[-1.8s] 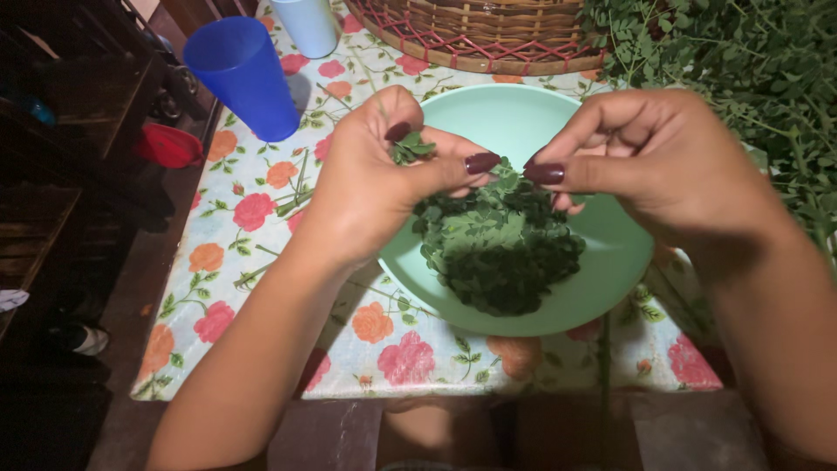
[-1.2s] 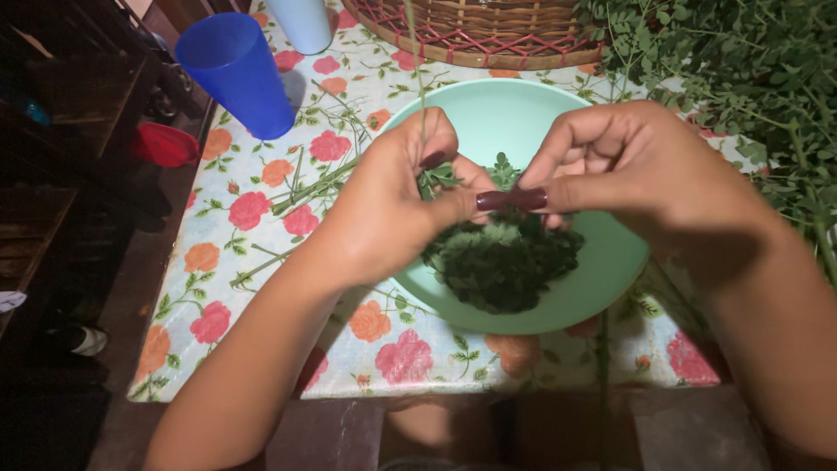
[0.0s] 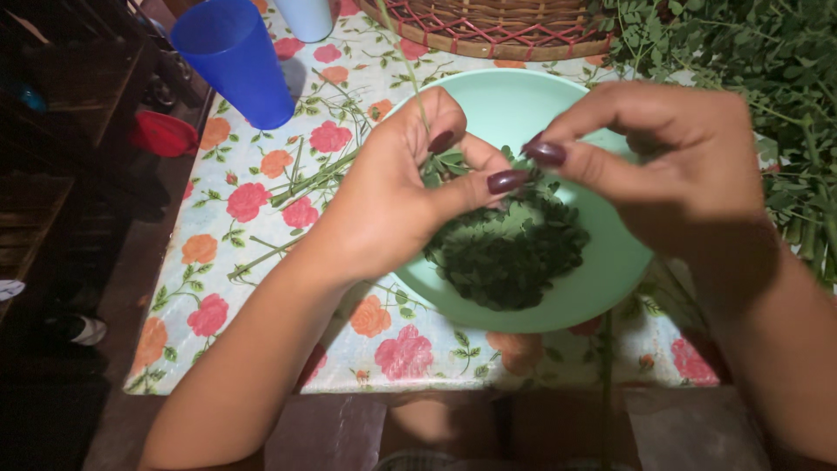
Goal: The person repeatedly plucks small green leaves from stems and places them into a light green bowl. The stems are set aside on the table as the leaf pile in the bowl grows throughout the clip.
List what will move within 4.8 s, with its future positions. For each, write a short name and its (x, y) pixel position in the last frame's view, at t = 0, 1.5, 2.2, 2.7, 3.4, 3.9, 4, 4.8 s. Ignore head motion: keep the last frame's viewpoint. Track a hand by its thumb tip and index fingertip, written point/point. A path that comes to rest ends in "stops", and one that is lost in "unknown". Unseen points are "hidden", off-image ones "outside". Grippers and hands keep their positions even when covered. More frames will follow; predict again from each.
thin moringa sprig: (438, 160) (420, 148) (407, 139) (394, 137) (367, 111) (386, 130) (377, 124) (383, 132)
left hand: (501, 187)/(444, 151) (475, 170)/(421, 136) (470, 138)/(408, 121) (459, 123)/(398, 123) (424, 90)/(364, 92) (464, 127)/(379, 114) (456, 114)/(374, 108) (473, 132)/(385, 119)
right hand: (568, 150)/(560, 139) (540, 163)/(534, 149) (534, 161)/(526, 156) (497, 138)/(492, 119) (523, 150)/(504, 108) (507, 122)/(503, 119) (506, 123)/(503, 117) (511, 126)/(505, 124)

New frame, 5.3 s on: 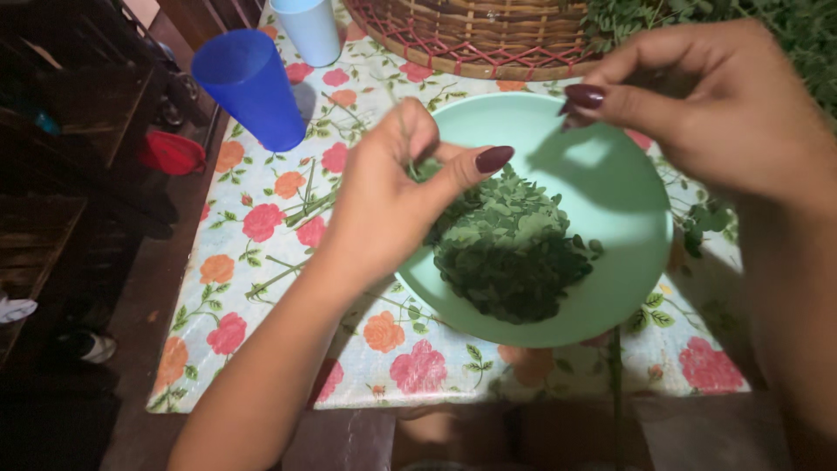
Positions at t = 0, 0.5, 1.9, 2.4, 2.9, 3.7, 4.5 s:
thin moringa sprig: (418, 167) (511, 185) (496, 164) (486, 160) (487, 150) (472, 97) (335, 99)
left hand: (479, 147)/(420, 159) (502, 188)/(470, 213) (478, 163)/(492, 137) (464, 152)/(457, 96) (466, 141)/(431, 102) (366, 72)/(346, 61) (304, 43)/(279, 25)
right hand: (591, 102)/(583, 97) (565, 151)/(534, 117) (539, 175)/(513, 152) (514, 169)/(500, 129) (521, 165)/(519, 141) (601, 123)/(594, 105) (619, 117)/(596, 104)

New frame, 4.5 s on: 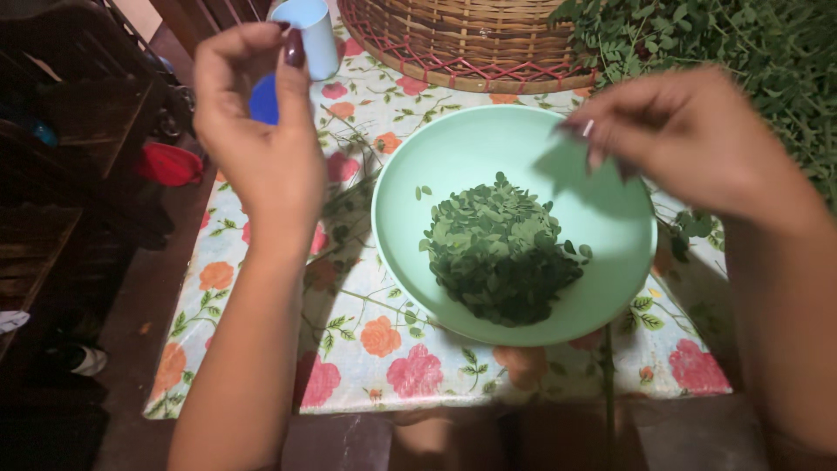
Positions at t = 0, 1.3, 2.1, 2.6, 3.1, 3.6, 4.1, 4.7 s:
long leafy moringa branch: (607, 348) (555, 233) (517, 211) (542, 222) (629, 220) (700, 309) stops
small leafy moringa sprig: hidden hidden hidden (454, 194) (481, 233) (444, 193) (503, 199) (482, 191)
left hand: (305, 59)/(281, 43) (467, 149)/(436, 104) (482, 173)/(470, 171) (487, 178)/(487, 173) (511, 220)/(501, 221) (462, 164)/(473, 150) (503, 198)/(503, 173) (478, 174)/(488, 130)
right hand: (602, 129)/(581, 117) (552, 224)/(532, 216) (525, 190)/(503, 210) (536, 184)/(517, 146) (618, 106)/(608, 90) (722, 79)/(746, 37) (550, 174)/(527, 163) (541, 190)/(530, 156)

